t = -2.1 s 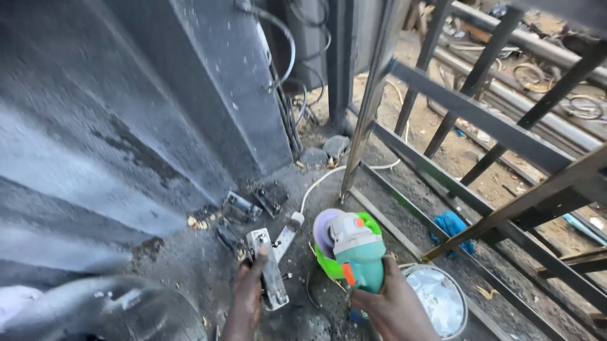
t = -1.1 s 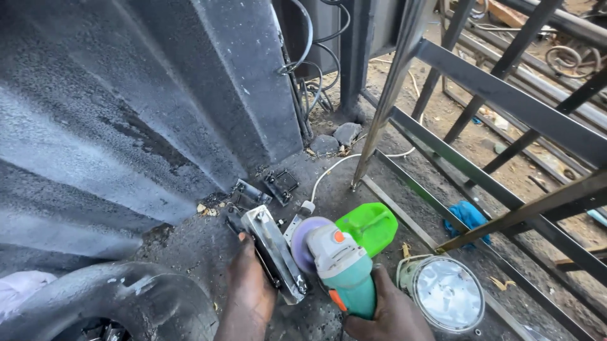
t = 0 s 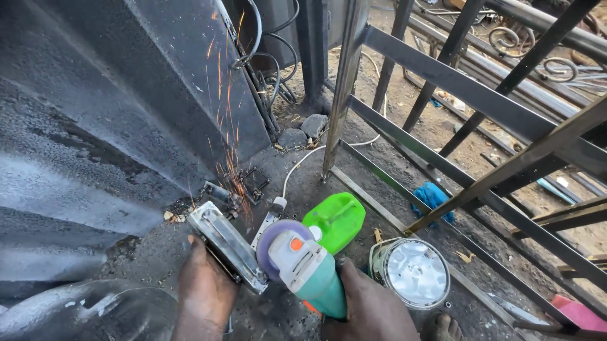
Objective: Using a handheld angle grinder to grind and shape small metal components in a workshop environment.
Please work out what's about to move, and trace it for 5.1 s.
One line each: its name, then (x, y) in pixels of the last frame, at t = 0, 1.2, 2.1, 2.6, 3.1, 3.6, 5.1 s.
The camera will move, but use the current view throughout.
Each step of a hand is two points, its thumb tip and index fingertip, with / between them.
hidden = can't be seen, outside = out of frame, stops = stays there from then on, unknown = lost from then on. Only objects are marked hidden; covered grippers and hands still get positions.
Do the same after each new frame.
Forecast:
teal angle grinder: (306, 268) (331, 247) (342, 236) (337, 242) (347, 235) (329, 260) (324, 255)
metal bracket with bolts: (229, 248) (283, 266) (286, 272) (282, 284) (286, 256) (272, 251) (278, 255)
left hand: (191, 238)/(217, 219) (250, 239)/(280, 235) (248, 238)/(288, 245) (240, 237)/(289, 247) (220, 239)/(274, 235) (191, 240)/(274, 224) (244, 250)/(254, 239)
right hand: (326, 331)/(339, 283) (348, 306)/(351, 266) (350, 290)/(365, 255) (350, 292)/(364, 253) (348, 288)/(353, 255) (347, 317)/(331, 257) (345, 310)/(334, 257)

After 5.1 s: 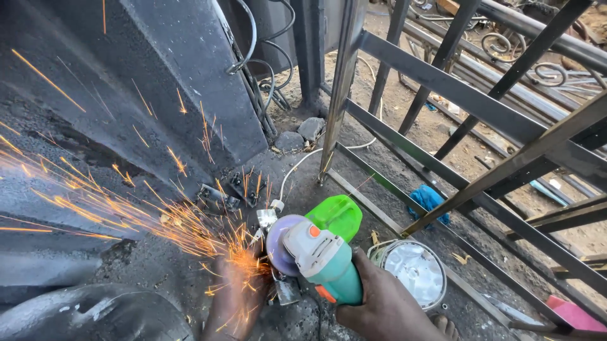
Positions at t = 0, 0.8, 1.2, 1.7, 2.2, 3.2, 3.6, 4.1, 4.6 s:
teal angle grinder: (320, 257) (325, 255) (314, 267) (316, 262) (320, 266) (323, 262) (306, 275) (311, 270) (344, 236)
metal bracket with bolts: (274, 258) (262, 251) (255, 255) (253, 255) (242, 237) (214, 258) (228, 258) (247, 271) (258, 249)
left hand: (240, 253)/(250, 241) (191, 238)/(244, 239) (194, 239)/(242, 249) (188, 238)/(236, 245) (177, 244)/(229, 227) (179, 244)/(199, 238) (203, 241)/(220, 240) (233, 251)/(250, 255) (249, 244)/(248, 232)
right hand: (342, 311)/(330, 259) (342, 312)/(344, 267) (343, 317)/(351, 278) (344, 315)/(350, 280) (343, 322)/(337, 257) (328, 317)/(334, 269) (314, 329)/(320, 266) (323, 324)/(323, 268) (339, 288)/(346, 236)

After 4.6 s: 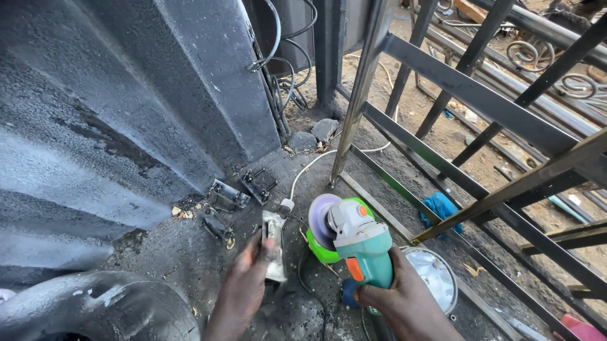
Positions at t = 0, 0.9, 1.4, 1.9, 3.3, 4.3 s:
teal angle grinder: (360, 240) (319, 275) (320, 281) (323, 277) (321, 282) (326, 282)
metal bracket with bolts: (273, 246) (256, 280) stops
left hand: (267, 240)/(264, 229) (212, 245)/(256, 258) (222, 248)/(240, 258) (213, 240)/(257, 261) (213, 239)/(261, 241) (218, 242)/(256, 254)
right hand: (354, 291)/(362, 239) (330, 331)/(332, 270) (326, 338)/(337, 267) (334, 331)/(338, 266) (333, 331)/(333, 272) (346, 335)/(347, 264)

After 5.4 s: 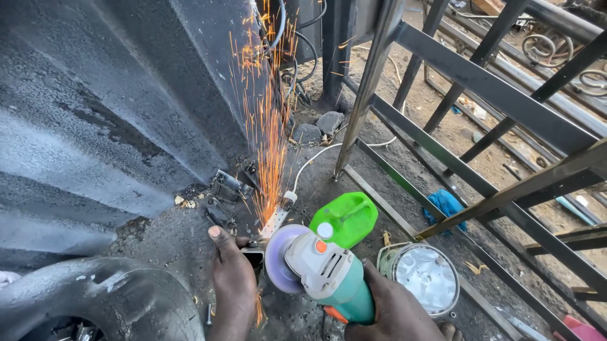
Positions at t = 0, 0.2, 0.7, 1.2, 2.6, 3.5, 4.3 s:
teal angle grinder: (327, 272) (333, 265) (331, 266) (330, 269) (329, 267) (321, 279) (349, 248)
metal bracket with bolts: (252, 259) (250, 260) (256, 244) (258, 243) (255, 262) (248, 262) (252, 252)
left hand: (208, 230)/(252, 245) (208, 231)/(248, 242) (214, 230)/(251, 236) (220, 229)/(250, 238) (209, 230)/(255, 246) (211, 231)/(253, 249) (193, 223)/(236, 234)
right hand: (349, 330)/(352, 254) (357, 322)/(348, 257) (342, 325)/(341, 262) (349, 331)/(361, 262) (348, 330)/(351, 261) (342, 332)/(355, 257) (355, 304)/(358, 245)

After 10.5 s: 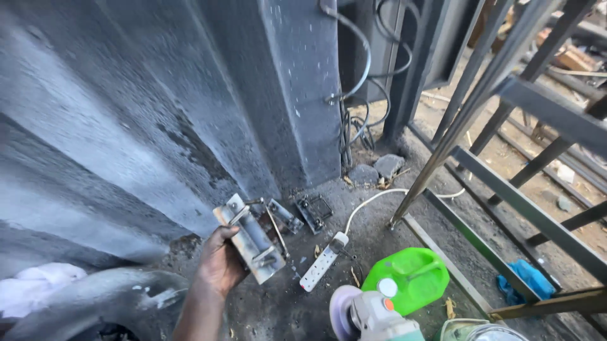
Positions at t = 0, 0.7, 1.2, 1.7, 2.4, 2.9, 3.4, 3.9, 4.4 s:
teal angle grinder: hidden hidden hidden (439, 294) (442, 299) (443, 302) (444, 306) (447, 307) (449, 309)
metal bracket with bolts: (251, 238) (258, 289) (244, 277) (323, 300) (310, 314) (308, 316) (300, 316) stops
left hand: (239, 230)/(248, 218) (202, 260)/(253, 258) (163, 270)/(242, 243) (299, 255)/(303, 285) (290, 269)/(293, 291) (300, 265)/(299, 313) (299, 263)/(298, 270) (295, 284)/(291, 266) (304, 278)/(297, 269)

